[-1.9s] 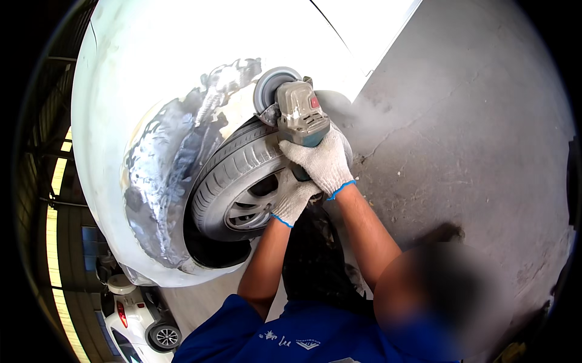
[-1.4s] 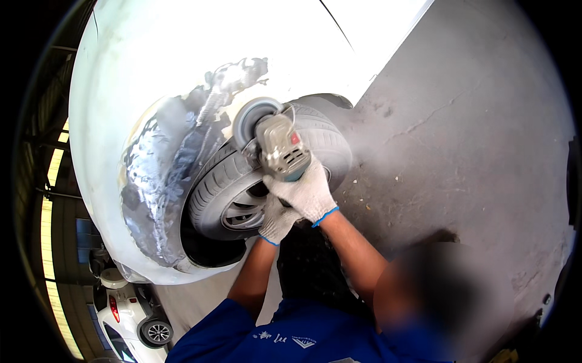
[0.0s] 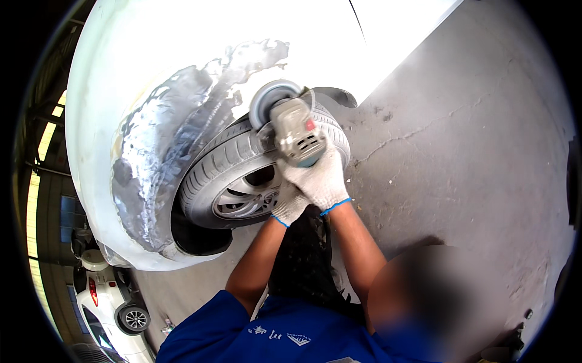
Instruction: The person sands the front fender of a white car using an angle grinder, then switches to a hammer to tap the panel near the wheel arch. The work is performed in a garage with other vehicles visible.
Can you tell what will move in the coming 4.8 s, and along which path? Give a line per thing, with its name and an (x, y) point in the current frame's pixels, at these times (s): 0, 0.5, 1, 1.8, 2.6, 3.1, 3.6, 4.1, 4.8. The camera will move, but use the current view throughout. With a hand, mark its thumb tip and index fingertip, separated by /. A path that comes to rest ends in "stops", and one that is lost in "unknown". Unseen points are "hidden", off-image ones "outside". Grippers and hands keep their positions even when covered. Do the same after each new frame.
angle grinder: (295, 132) (310, 126) (272, 144) (276, 138) (290, 131) (319, 115) (312, 117) (330, 109) (325, 106)
left hand: (318, 183)/(301, 156) (322, 187)/(306, 159) (318, 189)/(295, 159) (323, 180)/(304, 151) (324, 177)/(313, 152) (341, 180)/(331, 157) (344, 184)/(332, 157) (353, 182)/(341, 158) (350, 173)/(335, 147)
right hand: (281, 161)/(298, 135) (288, 153)/(308, 129) (268, 173)/(284, 146) (270, 166)/(290, 138) (280, 159)/(300, 132) (295, 144)/(316, 118) (287, 152)/(308, 120) (302, 145)/(320, 116) (301, 137)/(325, 112)

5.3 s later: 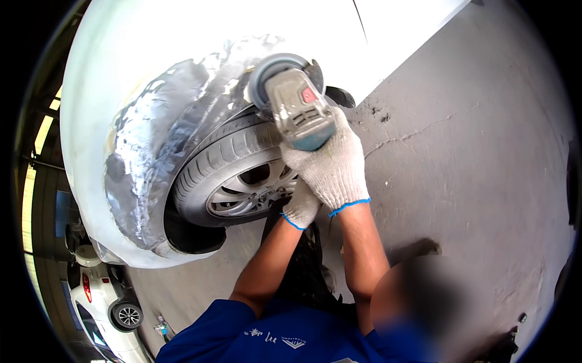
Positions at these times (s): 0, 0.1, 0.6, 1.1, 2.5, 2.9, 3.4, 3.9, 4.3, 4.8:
angle grinder: (297, 107) (295, 105) (318, 96) (293, 117) (290, 126) (269, 122) (289, 114) (275, 148) (284, 136) (275, 150)
left hand: (342, 172)/(325, 149) (342, 173)/(324, 149) (344, 170)/(326, 146) (342, 182)/(322, 155) (340, 181)/(317, 154) (327, 178)/(304, 152) (328, 174)/(303, 149) (329, 208)/(309, 182) (330, 203)/(311, 180) (325, 211)/(303, 188)
right hand: (288, 144)/(316, 114) (287, 142)/(311, 111) (302, 129)/(323, 111) (289, 152)/(314, 128) (284, 160)/(307, 130) (269, 160)/(291, 130) (272, 156)/(296, 124) (263, 191)/(285, 150) (271, 178)/(288, 143) (262, 194)/(276, 155)

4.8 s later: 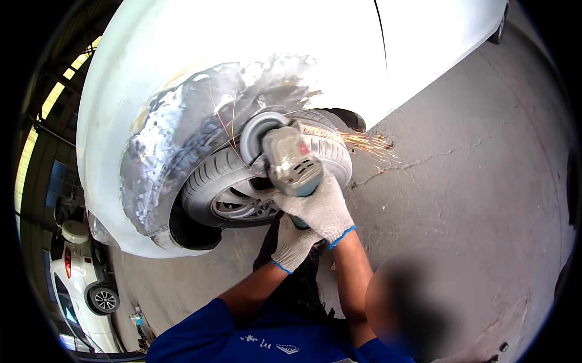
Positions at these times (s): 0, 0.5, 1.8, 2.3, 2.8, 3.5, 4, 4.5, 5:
angle grinder: (290, 161) (318, 140) (326, 134) (336, 123) (316, 132) (299, 128) (303, 121) (320, 132) (325, 123)
left hand: (327, 224)/(309, 200) (341, 211)/(327, 191) (345, 205)/(331, 181) (349, 199)/(335, 173) (340, 201)/(323, 176) (340, 203)/(321, 177) (337, 202)/(316, 175) (348, 203)/(334, 182) (350, 201)/(339, 180)
right hand: (276, 198)/(291, 165) (302, 171)/(314, 149) (314, 163)/(325, 145) (321, 154)/(332, 139) (307, 161)/(320, 137) (289, 168)/(308, 138) (288, 165)/(297, 140) (308, 167)/(317, 147) (310, 156)/(325, 135)

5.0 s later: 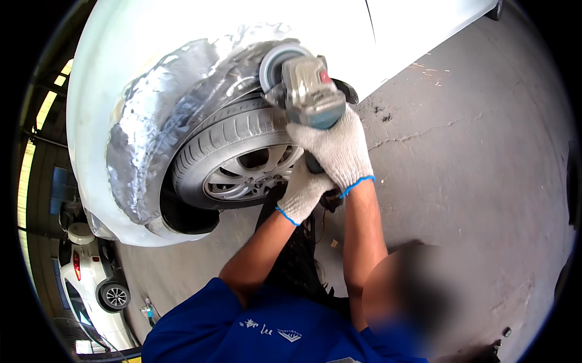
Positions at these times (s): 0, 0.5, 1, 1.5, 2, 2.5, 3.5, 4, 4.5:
angle grinder: (309, 93) (334, 92) (334, 93) (320, 108) (305, 136) (331, 105) (325, 105) (309, 108) (302, 99)
left hand: (342, 175)/(330, 153) (351, 172)/(341, 155) (350, 169)/(340, 150) (330, 180)/(320, 151) (323, 196)/(313, 171) (338, 172)/(329, 147) (337, 160)/(329, 141) (323, 157)/(318, 139) (322, 162)/(318, 145)
right hand: (292, 127)/(310, 105) (314, 117)/(323, 106) (312, 118)/(325, 103) (301, 134)/(314, 117) (293, 158)/(308, 137) (311, 129)/(331, 112) (310, 130)/(332, 112) (297, 137)/(319, 114) (297, 133)/(321, 115)

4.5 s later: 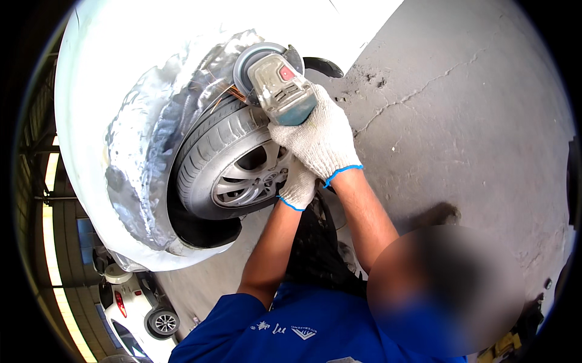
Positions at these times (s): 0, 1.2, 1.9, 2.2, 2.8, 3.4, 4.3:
angle grinder: (279, 89) (258, 96) (252, 96) (291, 79) (302, 90) (295, 69) (297, 65)
left hand: (320, 147)/(313, 130) (308, 149)/(299, 132) (323, 157)/(301, 139) (333, 153)/(314, 133) (330, 152)/(314, 128) (331, 137)/(311, 115) (331, 137)/(316, 116)
right hand: (277, 125)/(299, 99) (255, 136)/(276, 107) (259, 139)/(268, 105) (279, 121)/(288, 99) (289, 120)/(297, 97) (284, 104)/(295, 83) (286, 100)/(298, 79)

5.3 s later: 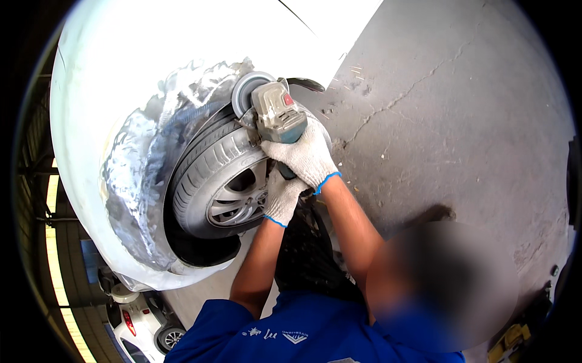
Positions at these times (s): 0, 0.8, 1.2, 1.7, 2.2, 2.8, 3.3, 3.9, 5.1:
angle grinder: (276, 113) (271, 82) (262, 82) (270, 86) (296, 105) (294, 96) (286, 84) (289, 98) (300, 102)
left hand: (313, 165)/(294, 142) (312, 148)/(301, 133) (311, 151)/(298, 133) (318, 155)/(303, 140) (326, 163)/(315, 150) (326, 161)/(314, 147) (317, 149)/(308, 135) (317, 163)/(305, 144) (330, 161)/(315, 138)
right hand: (262, 143)/(273, 116) (258, 118)/(270, 97) (251, 123)/(266, 98) (258, 128)/(269, 106) (282, 127)/(287, 113) (281, 126)/(286, 112) (272, 118)/(280, 100) (275, 127)/(282, 108) (284, 129)/(302, 109)

